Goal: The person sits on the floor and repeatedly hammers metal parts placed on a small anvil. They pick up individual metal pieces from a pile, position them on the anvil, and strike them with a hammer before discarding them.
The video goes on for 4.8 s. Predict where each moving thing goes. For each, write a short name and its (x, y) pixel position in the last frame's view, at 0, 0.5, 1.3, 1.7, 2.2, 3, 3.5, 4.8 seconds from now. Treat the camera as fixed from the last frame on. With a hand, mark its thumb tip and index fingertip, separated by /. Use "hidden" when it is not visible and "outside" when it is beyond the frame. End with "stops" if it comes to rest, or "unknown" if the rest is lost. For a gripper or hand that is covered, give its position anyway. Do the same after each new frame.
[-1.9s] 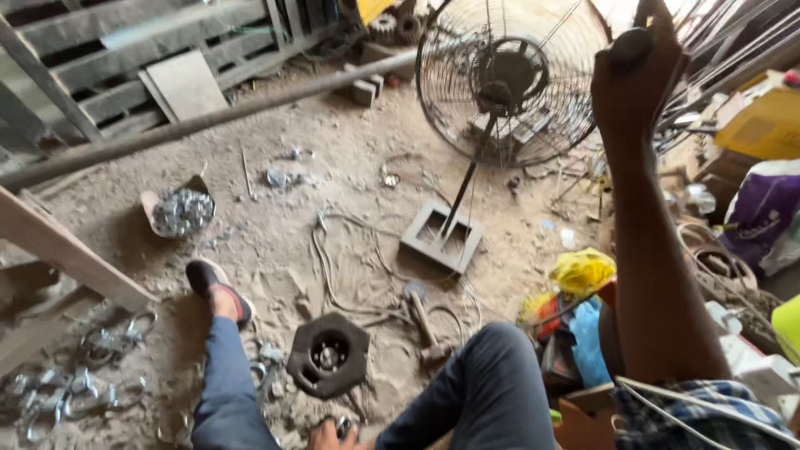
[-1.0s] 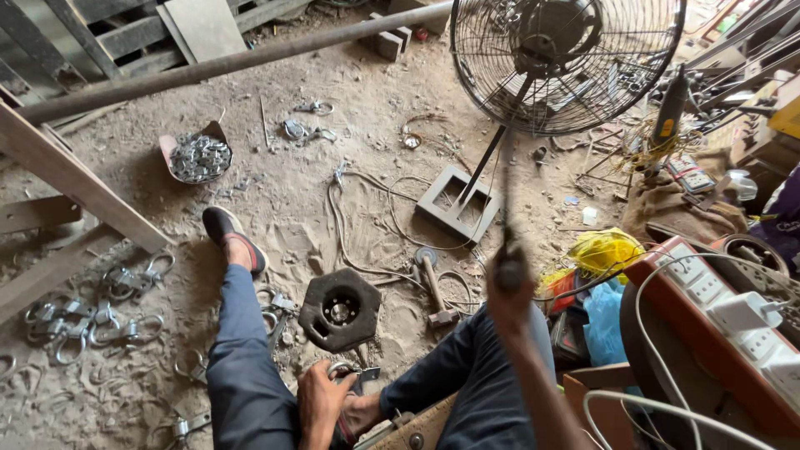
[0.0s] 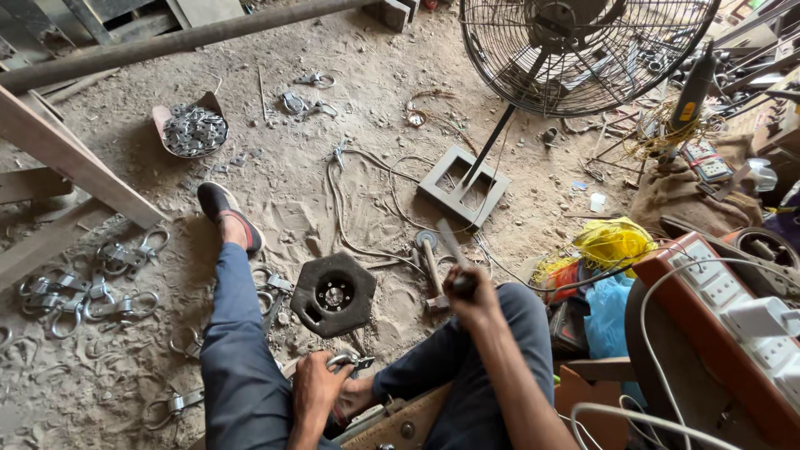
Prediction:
hammer with metal pipe handle: (459, 262) (549, 169) (472, 262) (464, 280) (468, 270) (489, 288) (488, 298) (485, 291)
shiny metal ring clamp with flat tab: (349, 363) (347, 362) (352, 341) (340, 292) (339, 300) (336, 297) (340, 295) (343, 291)
left hand: (352, 365)/(340, 365) (350, 365)/(336, 360) (344, 345)/(343, 340) (330, 297)/(329, 299) (311, 314)/(297, 309) (371, 329)/(310, 280) (374, 339)/(311, 279) (381, 334)/(318, 279)
right hand: (468, 271)/(462, 269) (553, 179)/(549, 179) (469, 267)/(476, 262) (463, 271)/(472, 272) (484, 255)/(485, 255) (534, 250)/(516, 266) (506, 255)/(500, 272) (500, 249)/(493, 265)

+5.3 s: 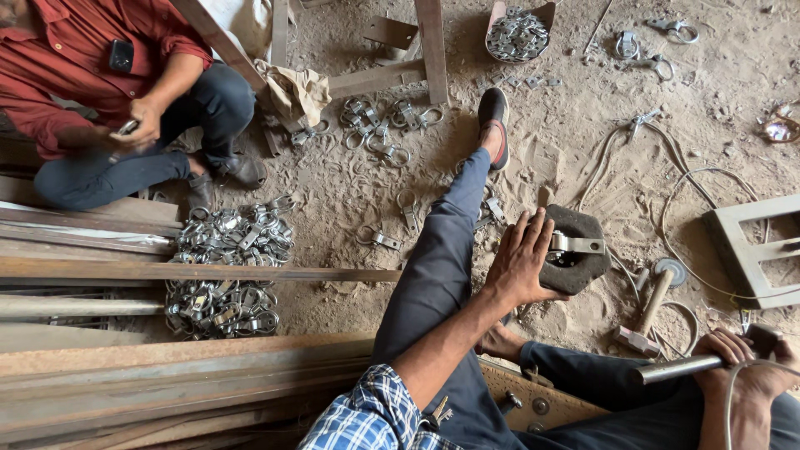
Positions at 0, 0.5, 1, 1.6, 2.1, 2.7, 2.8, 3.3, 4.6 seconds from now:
hammer with metal pipe handle: (712, 361) (681, 339) (684, 343) (696, 342) (689, 346) (677, 341) (676, 340) (676, 348) (668, 337)
shiny metal ring clamp with flat tab: (560, 244) (545, 236) (544, 235) (546, 235) (545, 242) (560, 242) (553, 242) (559, 245) (548, 238)
left hand: (564, 304)/(546, 218) (547, 298)/(532, 215) (545, 297)/(529, 213) (530, 262)/(524, 220) (532, 259)/(530, 217) (567, 236)/(568, 219) (559, 229)/(560, 218) (554, 233)/(560, 236) (539, 252)/(527, 211)
right hand: (787, 336)/(758, 345) (730, 330)/(721, 335) (731, 326)/(715, 326) (740, 326)/(725, 327) (736, 328)/(718, 325) (726, 326)/(711, 328) (723, 324)/(709, 327) (728, 330)/(715, 335) (694, 310)/(671, 310)

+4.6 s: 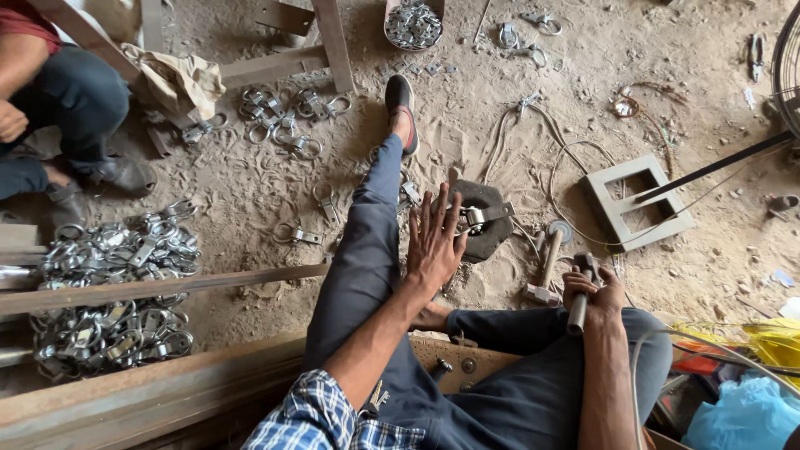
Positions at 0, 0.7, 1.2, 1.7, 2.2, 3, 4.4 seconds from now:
hammer with metal pipe handle: (581, 292) (596, 287) (594, 285) (590, 284) (588, 286) (562, 282) (567, 283)
right hand: (599, 265)/(581, 268) (607, 270)/(593, 272) (600, 267)/(586, 267) (593, 265)/(579, 263) (592, 265)/(580, 269) (567, 269)/(554, 267) (570, 273)/(565, 273)

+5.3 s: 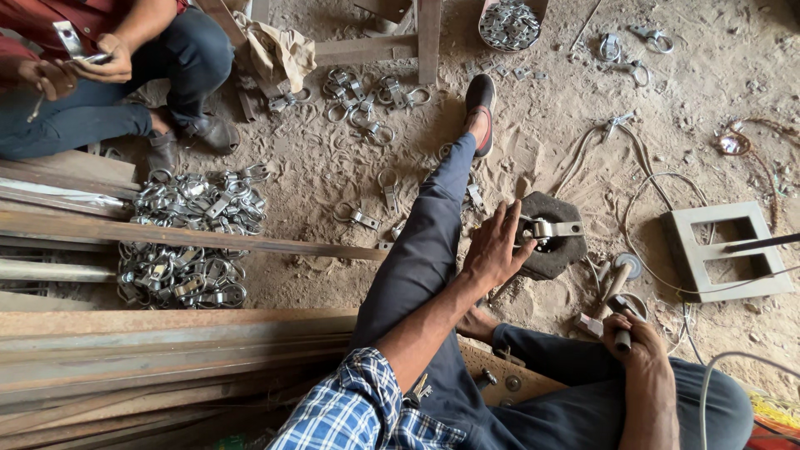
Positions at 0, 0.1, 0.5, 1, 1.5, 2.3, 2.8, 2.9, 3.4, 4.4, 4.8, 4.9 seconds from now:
hammer with metal pipe handle: (622, 321) (621, 320) (621, 321) (621, 323) (621, 324) (621, 327) (618, 327) (618, 330) (653, 260) (579, 266) stops
right hand: (622, 301)/(621, 308) (622, 300)/(620, 308) (620, 301)/(621, 309) (621, 301)/(621, 310) (621, 300)/(625, 313) (625, 307)/(624, 315) (626, 315)/(621, 317) (624, 314)/(620, 317) (635, 281)/(661, 254) (572, 288)/(587, 259) stops

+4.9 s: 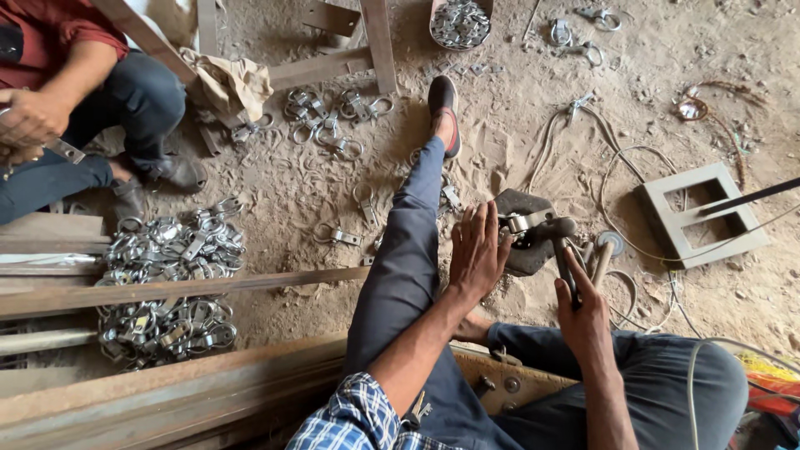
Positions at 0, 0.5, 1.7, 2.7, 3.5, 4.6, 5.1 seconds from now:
hammer with metal pipe handle: (561, 254) (561, 256) (552, 256) (553, 253) (556, 250) (544, 247) (549, 248)
shiny metal ring clamp with flat tab: (518, 224) (517, 224) (513, 224) (511, 223) (514, 221) (502, 230) (491, 215)
left hand: (511, 234)/(490, 201) (514, 239)/(493, 200) (510, 240)/(479, 203) (508, 239)/(475, 200) (511, 238)/(479, 197) (492, 255)/(492, 245) (470, 219)/(458, 229)
right hand: (558, 282)/(568, 249) (557, 281)/(568, 251) (548, 281)/(561, 251) (548, 282)/(563, 247) (552, 280)/(563, 244) (541, 275)/(554, 243) (544, 273)/(559, 241)

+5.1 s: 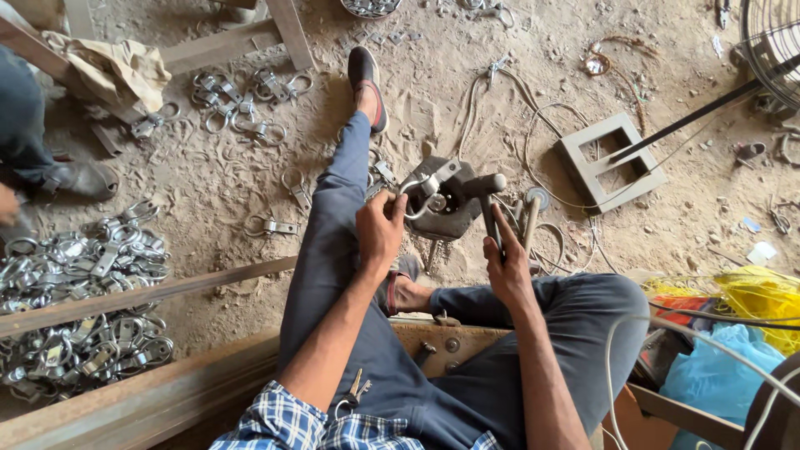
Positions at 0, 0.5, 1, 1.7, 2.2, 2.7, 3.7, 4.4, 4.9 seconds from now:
hammer with metal pipe handle: (488, 212) (487, 211) (547, 152) (474, 212) (480, 210) (481, 207) (478, 204) (522, 166) (467, 189)
left hand: (407, 193)/(398, 205) (432, 194)/(412, 166) (439, 209)/(422, 171) stops
right hand: (486, 238)/(496, 204) (486, 235)/(497, 203) (525, 194)/(540, 162) (474, 240)/(480, 205) (476, 237)/(489, 203) (476, 234)/(490, 201) (474, 233)/(487, 199) (517, 201)/(530, 169) (475, 220)/(471, 181)

